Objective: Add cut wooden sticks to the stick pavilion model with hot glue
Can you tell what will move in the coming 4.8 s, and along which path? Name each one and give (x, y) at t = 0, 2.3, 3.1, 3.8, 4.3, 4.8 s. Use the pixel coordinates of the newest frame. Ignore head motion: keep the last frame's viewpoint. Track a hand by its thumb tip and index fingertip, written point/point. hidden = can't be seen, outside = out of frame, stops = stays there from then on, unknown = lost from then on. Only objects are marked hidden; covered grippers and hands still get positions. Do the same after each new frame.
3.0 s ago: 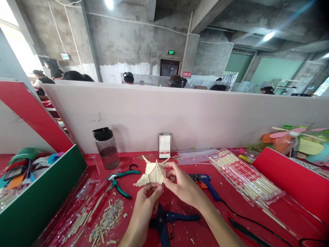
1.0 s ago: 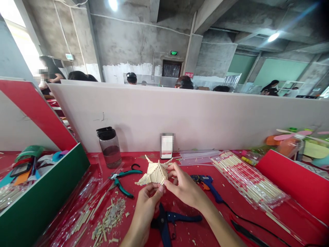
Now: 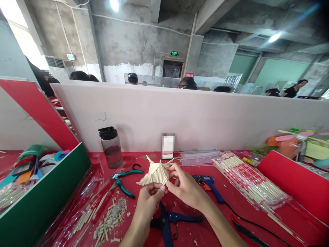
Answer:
left hand: (168, 185)/(164, 190) (96, 206)/(100, 204) (96, 206)/(106, 188) (92, 199)/(102, 193) (97, 202)/(102, 200) (117, 197)/(119, 192)
right hand: (167, 183)/(168, 175) (175, 224)/(170, 221) (175, 224)/(170, 220) (176, 224)/(170, 221) (176, 224)/(171, 221) (180, 218)/(175, 220)

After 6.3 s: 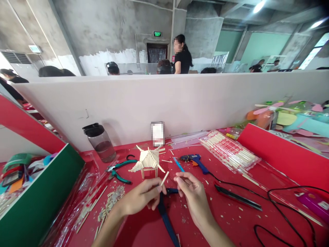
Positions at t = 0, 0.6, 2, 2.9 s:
short wooden stick: (164, 180) (154, 173) (155, 171) (149, 175)
left hand: (163, 188)/(165, 195) (155, 178)/(155, 182) (155, 172)/(158, 178) (152, 176)/(147, 185)
right hand: (178, 177)/(176, 176) (177, 172)/(175, 172) (157, 164)/(158, 160) (172, 214)/(167, 188)

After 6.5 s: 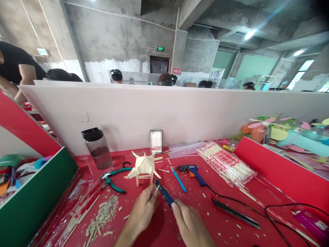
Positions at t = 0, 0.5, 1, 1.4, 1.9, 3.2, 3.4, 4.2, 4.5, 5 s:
dark blue pipe cutter: (168, 197) (168, 198) (174, 191) (167, 200) stops
short wooden stick: hidden (158, 189) (156, 183) (153, 178) (151, 176) stops
right hand: (174, 202)/(170, 205) (175, 205)/(170, 205) (178, 199)/(179, 196) (169, 213)/(173, 195) (158, 177)/(154, 166) (157, 175)/(155, 174) (157, 175)/(155, 174) (154, 172)/(154, 173) (157, 168)/(156, 173) (180, 168)/(181, 172)

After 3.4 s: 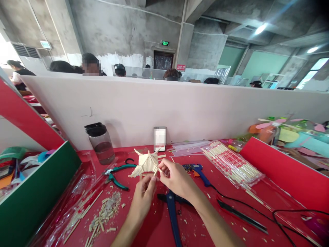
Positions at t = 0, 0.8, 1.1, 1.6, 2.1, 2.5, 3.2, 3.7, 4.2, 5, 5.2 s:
light blue marker pen: (183, 180) (183, 180) (183, 180) (183, 180) (179, 172) (176, 166) hidden hidden (185, 172) (191, 158) (187, 164)
small blue pen cap: (176, 167) (176, 167) (176, 167) (176, 167) (174, 166) (172, 162) hidden hidden (177, 178) stops
right hand: (162, 173)/(159, 172) (158, 170)/(159, 172) (162, 166)/(160, 171) (185, 167)/(185, 171) (181, 176)/(179, 173) (177, 165)/(175, 166) (174, 169)/(173, 169) (175, 173)/(175, 169) (184, 175)/(176, 168) (177, 157)/(168, 156) (171, 160)/(167, 162)

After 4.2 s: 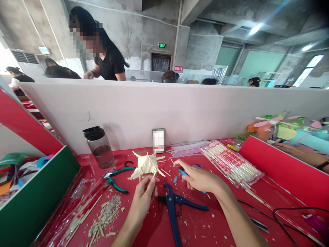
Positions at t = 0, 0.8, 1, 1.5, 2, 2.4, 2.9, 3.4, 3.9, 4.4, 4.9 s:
light blue marker pen: (184, 174) (188, 159) (185, 165) (172, 165) (168, 169) (167, 171) (168, 170) (168, 170) (168, 170) (171, 165) (167, 170)
right hand: (183, 176)/(175, 170) (175, 158)/(166, 158) (169, 162)/(166, 164) (164, 170)/(161, 168) (161, 174)/(158, 174) (160, 174)/(156, 175) (161, 174)/(157, 174) (160, 174)/(157, 175) (162, 174)/(158, 175) (162, 169)/(159, 170) (160, 174)/(157, 175)

